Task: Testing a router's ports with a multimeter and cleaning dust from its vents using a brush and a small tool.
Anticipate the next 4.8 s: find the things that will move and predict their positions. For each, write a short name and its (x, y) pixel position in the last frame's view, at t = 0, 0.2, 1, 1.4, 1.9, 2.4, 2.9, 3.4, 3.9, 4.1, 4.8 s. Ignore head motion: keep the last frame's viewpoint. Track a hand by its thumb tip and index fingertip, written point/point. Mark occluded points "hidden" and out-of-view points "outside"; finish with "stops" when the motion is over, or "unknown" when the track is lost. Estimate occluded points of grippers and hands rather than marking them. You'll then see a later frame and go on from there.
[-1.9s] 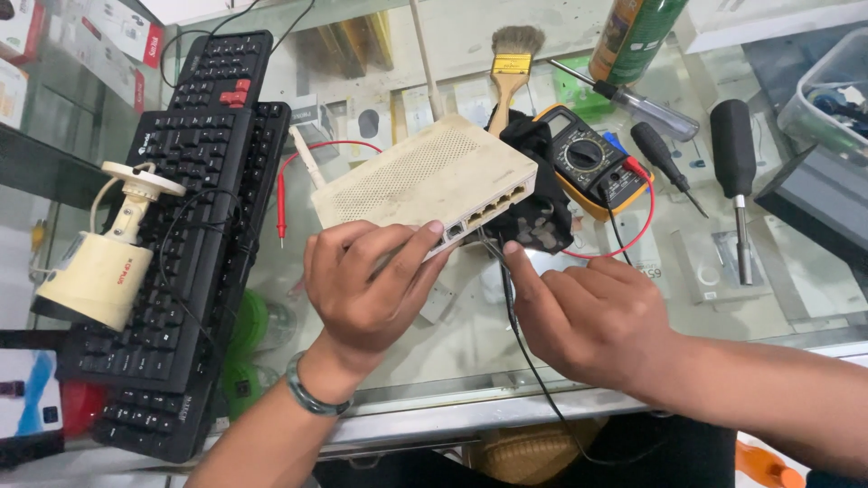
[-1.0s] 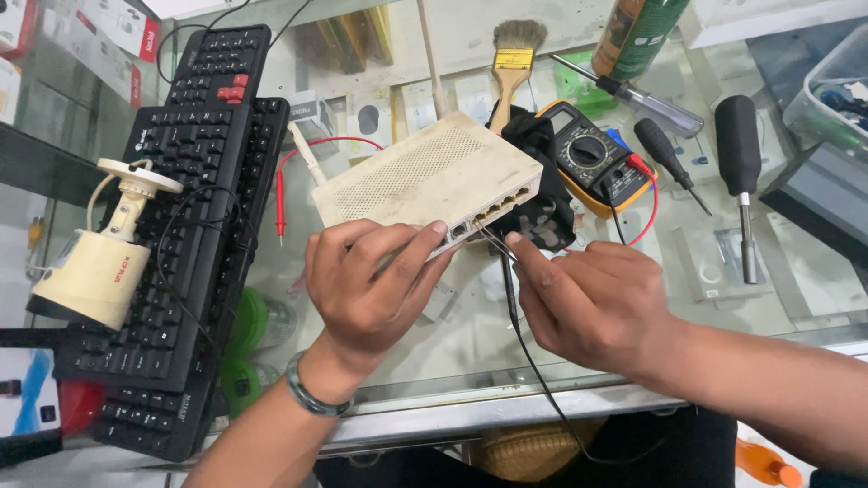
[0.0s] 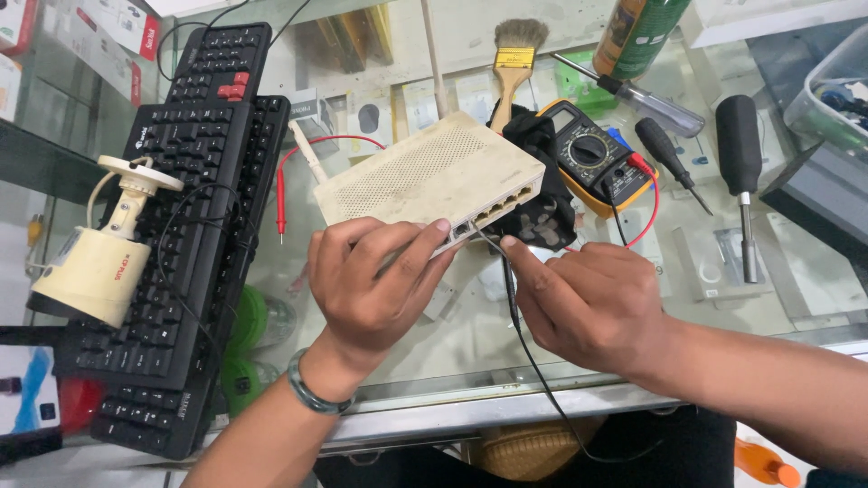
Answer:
cream router with two antennas: (430, 179) (430, 178) (399, 165) (403, 161) (434, 178) (439, 182) (445, 187) (446, 185) (407, 161) (400, 160) (409, 168)
metal tweezers: (490, 241) (487, 248) (522, 214) (545, 222) (512, 256) (518, 256) (517, 258) (526, 252) (564, 175) (537, 177) (582, 170)
left hand: (451, 232)/(444, 226) (451, 233)/(444, 224) (415, 228)/(385, 216) (417, 236)/(382, 221) (449, 253)/(415, 238) (455, 256)/(428, 240) (459, 256)/(443, 239) (458, 253)/(445, 237) (423, 224)/(394, 206) (419, 223)/(383, 205) (432, 227)/(404, 210)
right hand: (528, 267)/(507, 243) (518, 275)/(502, 254) (551, 234)/(573, 245) (578, 240)/(564, 211) (541, 276)/(527, 248) (545, 277)/(535, 250) (543, 290)/(532, 262) (557, 279)/(546, 255) (589, 192)/(581, 184) (555, 194)/(552, 184) (600, 189)/(601, 167)

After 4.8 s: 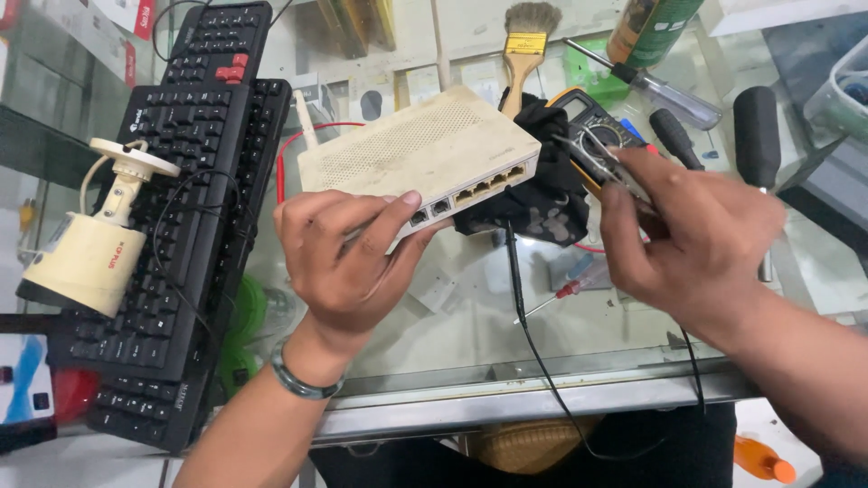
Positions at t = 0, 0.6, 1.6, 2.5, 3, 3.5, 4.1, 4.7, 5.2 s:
cream router with two antennas: (420, 156) (426, 160) (435, 168) (437, 170) (438, 175) stops
metal tweezers: (599, 161) (536, 214) (529, 222) (549, 224) (532, 228) (533, 232) (534, 233) (544, 238) (534, 233)
left hand: (443, 219)/(414, 200) (452, 219)/(427, 203) (461, 223)/(445, 208) (460, 225)/(451, 212) (465, 226)/(457, 213) stops
right hand: (619, 182)/(620, 158) (568, 233)/(552, 217) (558, 242)/(543, 219) (581, 249)/(571, 231) (561, 248)/(551, 229) (561, 256)/(554, 230) (559, 254)/(555, 225) (570, 260)/(567, 229) (561, 253)/(558, 232)

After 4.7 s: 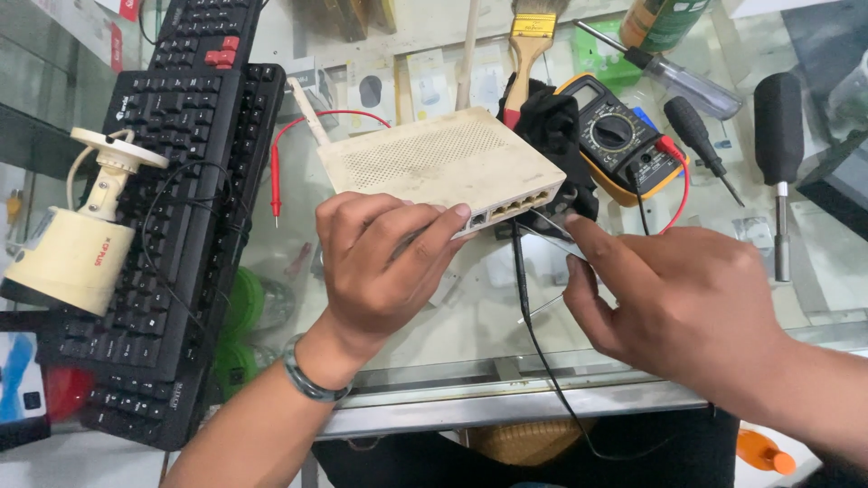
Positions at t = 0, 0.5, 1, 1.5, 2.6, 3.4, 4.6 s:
cream router with two antennas: (442, 169) (443, 171) (439, 165) (438, 171) (452, 183) (464, 175) (440, 147)
metal tweezers: (552, 235) (541, 229) (545, 226) (526, 228) (508, 260) (496, 265) (566, 162)
left hand: (467, 220)/(461, 210) (469, 224)/(464, 211) (459, 221)/(452, 207) (462, 229)/(440, 210) (482, 244)/(443, 222) (471, 237)/(467, 210) (401, 147)/(328, 115)
right hand: (579, 257)/(576, 225) (569, 250)/(567, 228) (572, 244)/(559, 222) (566, 248)/(546, 231) (539, 280)/(527, 251) (526, 279)/(509, 254) (546, 178)/(549, 157)

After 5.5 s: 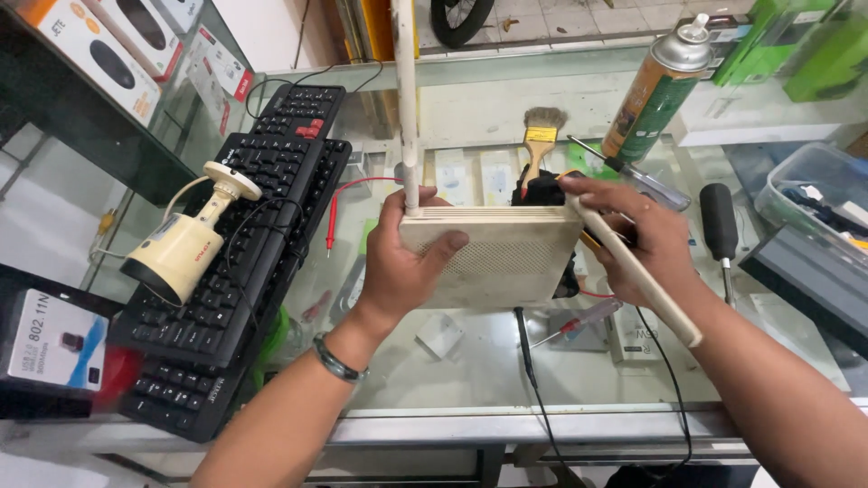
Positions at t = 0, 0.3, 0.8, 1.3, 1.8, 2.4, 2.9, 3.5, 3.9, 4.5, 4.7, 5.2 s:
cream router with two antennas: (491, 252) (510, 262) (498, 260) (486, 272) (490, 263) (478, 257) (485, 251) (495, 258) stops
metal tweezers: (597, 239) hidden hidden hidden hidden hidden hidden hidden (624, 251) (657, 256) (649, 267) hidden
left hand: (465, 239)/(428, 193) (483, 262)/(445, 205) (435, 239)/(421, 175) (372, 201)/(411, 169) (392, 203)/(403, 185) (395, 203)/(381, 179) (407, 210)/(406, 190) (408, 216)/(429, 226) (416, 224)/(419, 232) (406, 219)/(416, 225) (407, 221)/(417, 225) (439, 241)/(423, 176)
right hand: (584, 247)/(578, 195) (664, 172)/(610, 189) (560, 262)/(569, 216) (546, 274)/(553, 215) (546, 279)/(558, 218) (533, 287)/(542, 235) (547, 269)/(549, 220) (577, 243)/(590, 186) (586, 233)/(599, 199) (592, 249)/(588, 249) (596, 247)/(589, 251) (587, 238)/(580, 237)

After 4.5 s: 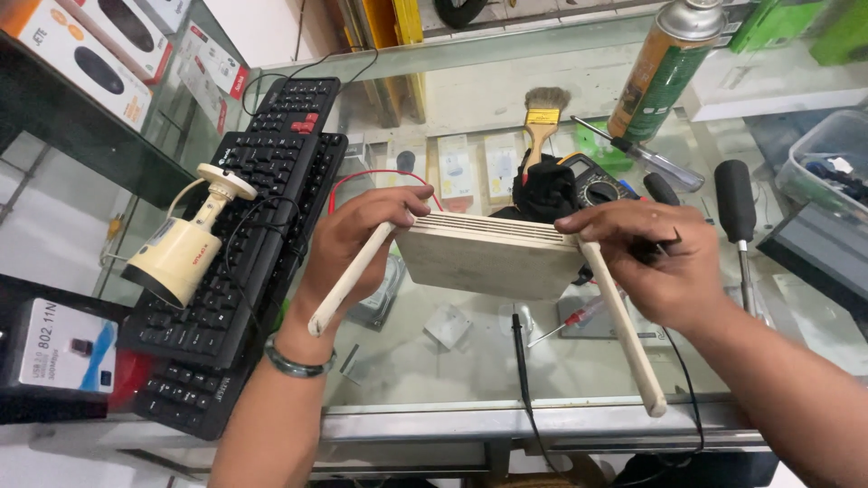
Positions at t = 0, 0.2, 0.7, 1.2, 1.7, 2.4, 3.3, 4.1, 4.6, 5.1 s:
cream router with two antennas: (488, 253) (490, 255) (489, 248) (469, 243) (486, 196) (452, 176) (442, 198) (422, 185) (441, 185) (436, 188)
metal tweezers: (659, 247) (650, 258) hidden hidden hidden (523, 275) stops
wooden paintbrush with red tip: (541, 123) (541, 123) (541, 123) (541, 123) (541, 123) (541, 123) (541, 123) (542, 107) (583, 121) (506, 204)
black cloth: (542, 197) (542, 197) (542, 197) (542, 197) (542, 197) (542, 197) (502, 239) (517, 228) (501, 256) (501, 256)
left hand: (395, 216)/(405, 222) (396, 218)/(406, 221) (433, 236)/(416, 169) (400, 223)/(424, 187) (528, 329)/(471, 199) (417, 215)/(406, 186) (416, 217)/(408, 195) (410, 205)/(395, 183) (417, 211)/(415, 188) (418, 208)/(417, 189)
right hand: (592, 240)/(587, 240) (595, 238)/(588, 242) (586, 228)/(578, 228) (509, 291)/(514, 256) (480, 291)/(485, 237) (536, 271)/(520, 252) (536, 226)/(526, 214) (534, 145)/(526, 149) (581, 146)/(596, 123) (514, 216)/(518, 210)

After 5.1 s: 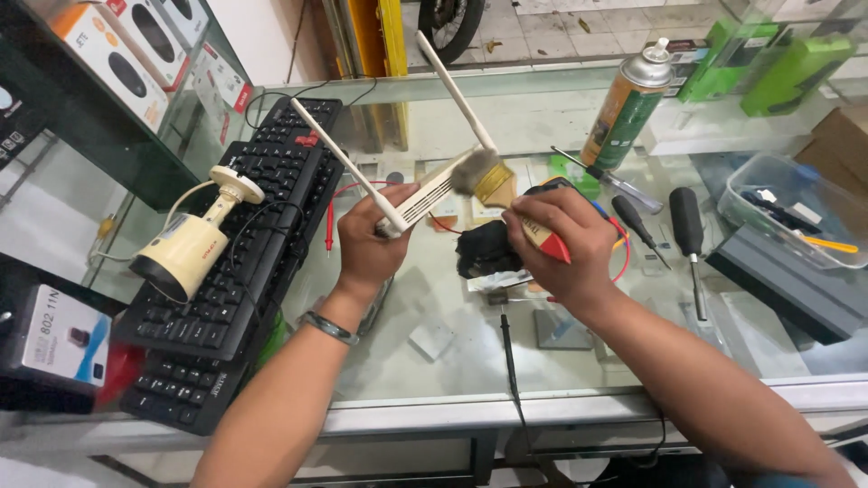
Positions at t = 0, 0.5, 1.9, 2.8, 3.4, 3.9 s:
wooden paintbrush with red tip: (505, 197) (504, 197) (506, 196) (513, 163) (494, 182) (494, 182)
left hand: (416, 210)/(417, 192) (414, 217)/(420, 195) (416, 214)/(419, 194) (407, 200)/(394, 181) (413, 208)/(405, 189) (423, 218)/(423, 202)
right hand: (506, 215)/(510, 208) (501, 223)/(503, 211) (503, 220)/(503, 205) (512, 200)/(507, 185) (517, 279)/(508, 276) (494, 268)/(490, 270)

